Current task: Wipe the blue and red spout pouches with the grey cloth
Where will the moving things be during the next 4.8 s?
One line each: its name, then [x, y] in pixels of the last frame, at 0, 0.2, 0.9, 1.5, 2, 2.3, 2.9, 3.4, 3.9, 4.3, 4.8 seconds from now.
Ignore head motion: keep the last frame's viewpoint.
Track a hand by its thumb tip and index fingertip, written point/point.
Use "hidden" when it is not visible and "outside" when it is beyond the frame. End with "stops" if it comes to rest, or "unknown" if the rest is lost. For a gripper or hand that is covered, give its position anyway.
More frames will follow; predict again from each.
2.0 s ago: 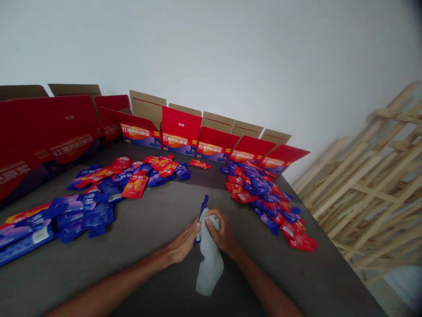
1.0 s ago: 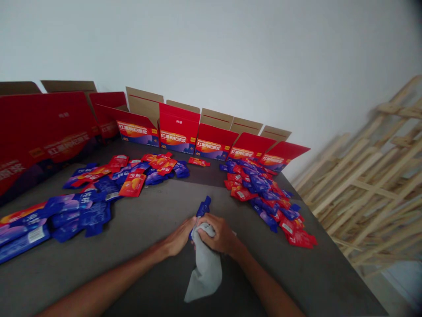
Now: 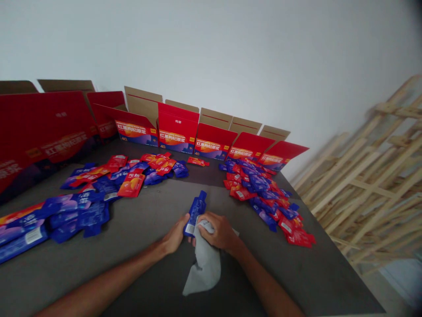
grey cloth: [205, 262] [205, 252] [213, 266] [229, 219] [225, 227] [222, 232] [217, 243] [210, 254] [210, 255] [210, 256] [206, 249]
blue spout pouch: [195, 216] [196, 218] [200, 216] [234, 185] hidden hidden hidden hidden hidden hidden hidden
blue spout pouch: hidden hidden hidden hidden hidden hidden hidden hidden hidden [124, 195] [141, 181]
left hand: [189, 212]/[194, 236] [192, 217]/[196, 239] [203, 226]/[201, 204] [192, 212]/[194, 198] [190, 210]/[195, 198] [191, 212]/[197, 199] [186, 205]/[191, 199] [127, 185]/[105, 178] [127, 200]/[112, 184] [130, 200]/[120, 196] [138, 170]/[147, 174]
right hand: [201, 228]/[197, 224] [208, 215]/[206, 212] [207, 216]/[206, 226] [236, 192]/[240, 202] unknown

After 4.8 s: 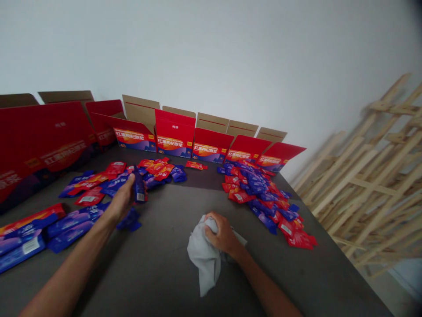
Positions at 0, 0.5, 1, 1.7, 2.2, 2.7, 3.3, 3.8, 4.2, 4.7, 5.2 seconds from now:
grey cloth: [204, 254] [200, 264] [208, 258] [201, 259] [202, 268] [203, 252] [203, 275] [203, 268] [204, 270] [204, 268] [203, 261]
blue spout pouch: [139, 188] [193, 222] [198, 227] [195, 228] [194, 226] [194, 228] [186, 219] [189, 224] [191, 223] [196, 229] [195, 233]
left hand: [135, 176]/[145, 180] [191, 214]/[203, 221] [199, 221]/[212, 227] [197, 218]/[207, 221] [192, 215]/[203, 221] [195, 217]/[205, 220] [184, 214]/[194, 207] [193, 217]/[195, 207] [188, 211]/[197, 211] [197, 218]/[204, 217] [198, 220]/[206, 219]
right hand: [207, 228]/[204, 223] [193, 240]/[190, 235] [204, 223]/[200, 219] [206, 223]/[202, 219] [201, 233]/[197, 229] [211, 218]/[208, 216] [198, 243]/[194, 238] [204, 236]/[201, 233] [206, 241]/[202, 237] [204, 231]/[201, 227] [205, 229]/[202, 224]

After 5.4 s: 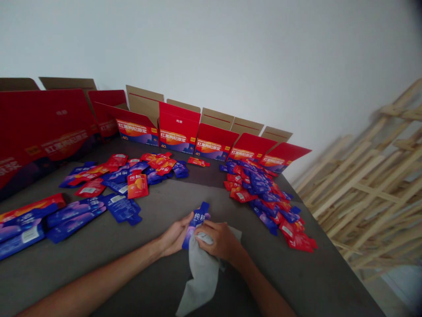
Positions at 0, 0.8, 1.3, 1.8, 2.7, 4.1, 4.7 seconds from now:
grey cloth: [202, 273] [197, 276] [197, 259] [196, 263] [197, 252] [199, 251] [206, 268]
left hand: [196, 213]/[209, 218] [198, 217]/[208, 224] [200, 220]/[211, 226] [200, 218]/[210, 225] [201, 217]/[210, 223] [196, 213]/[206, 219] [191, 208]/[201, 211]
right hand: [199, 240]/[195, 234] [195, 242]/[191, 237] [204, 227]/[201, 223] [202, 227]/[199, 223] [207, 221]/[204, 217] [207, 221]/[205, 217] [203, 225]/[209, 235]

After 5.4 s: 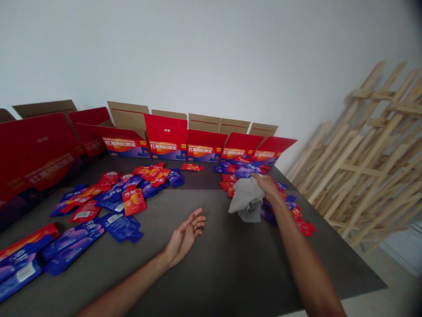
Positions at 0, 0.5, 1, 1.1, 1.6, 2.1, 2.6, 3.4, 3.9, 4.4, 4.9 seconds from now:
grey cloth: [247, 199] [247, 207] [247, 215] [239, 236] [217, 268] [217, 267] [217, 268] [204, 261] [204, 263] [204, 269] [205, 249]
red spout pouch: [134, 202] [134, 202] [134, 202] [134, 202] [132, 197] [142, 204] [152, 209] [192, 227] [199, 220] [195, 222] [196, 224]
left hand: [195, 218]/[201, 209] [195, 219]/[202, 211] [202, 225]/[211, 221] [204, 229]/[212, 228] [156, 210]/[146, 199] [163, 209]/[158, 205] [162, 213]/[144, 201] [199, 224]/[201, 221] [196, 219]/[200, 212] [193, 217]/[197, 210] [197, 220]/[201, 211]

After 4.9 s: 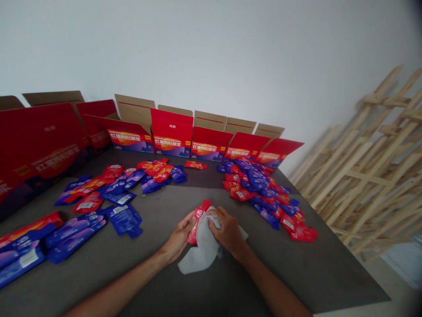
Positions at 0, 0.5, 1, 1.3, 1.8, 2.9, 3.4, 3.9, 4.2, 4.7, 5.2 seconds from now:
grey cloth: [204, 247] [201, 260] [202, 261] [200, 264] [200, 253] [195, 276] [199, 262] [197, 267] [198, 260] [200, 255] [202, 272]
red spout pouch: [197, 222] [198, 219] [197, 219] [201, 218] [198, 223] [190, 230] [192, 237] [193, 235] [192, 237] [192, 240] [192, 231]
left hand: [199, 217]/[202, 209] [197, 216]/[200, 208] [197, 217]/[200, 207] [198, 218]/[204, 211] [200, 221]/[206, 213] [190, 216]/[205, 216] [195, 220]/[212, 222] [198, 220]/[213, 225] [196, 220]/[211, 225] [198, 222]/[214, 231] [190, 215]/[208, 214]
right hand: [210, 221]/[206, 217] [205, 229]/[200, 224] [204, 232]/[199, 226] [203, 232]/[198, 226] [207, 225]/[202, 221] [198, 239]/[195, 234] [205, 226]/[202, 223] [202, 231]/[198, 227] [204, 228]/[200, 225] [208, 223]/[204, 220] [202, 240]/[197, 235]

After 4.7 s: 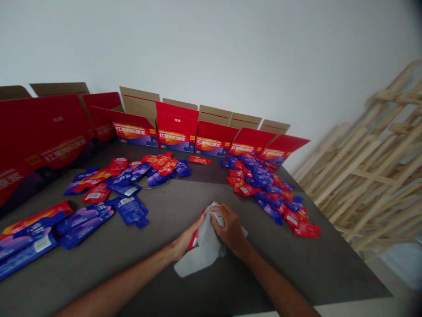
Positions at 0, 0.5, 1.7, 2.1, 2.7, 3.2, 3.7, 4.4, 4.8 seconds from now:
grey cloth: [205, 247] [207, 262] [208, 265] [208, 266] [208, 267] [208, 266] [204, 265] [202, 249] [203, 255]
red spout pouch: [198, 232] [198, 223] [233, 177] [237, 184] [234, 188] stops
blue spout pouch: [133, 210] [133, 210] [133, 210] [133, 210] [133, 210] [142, 209] [174, 210] [200, 222] [202, 223]
left hand: [203, 215]/[218, 224] [195, 208]/[212, 208] [237, 190]/[223, 172] [245, 185]/[232, 169] [179, 210]/[192, 199] [132, 214]/[145, 202] [171, 211]/[177, 211] [195, 222]/[203, 227] [198, 222]/[203, 223]
right hand: [212, 216]/[209, 213] [206, 232]/[202, 227] [201, 244]/[196, 236] [202, 244]/[196, 236] [201, 242]/[196, 235] [202, 241]/[196, 235] [199, 238]/[195, 231] [207, 224]/[204, 218] [208, 226]/[205, 220]

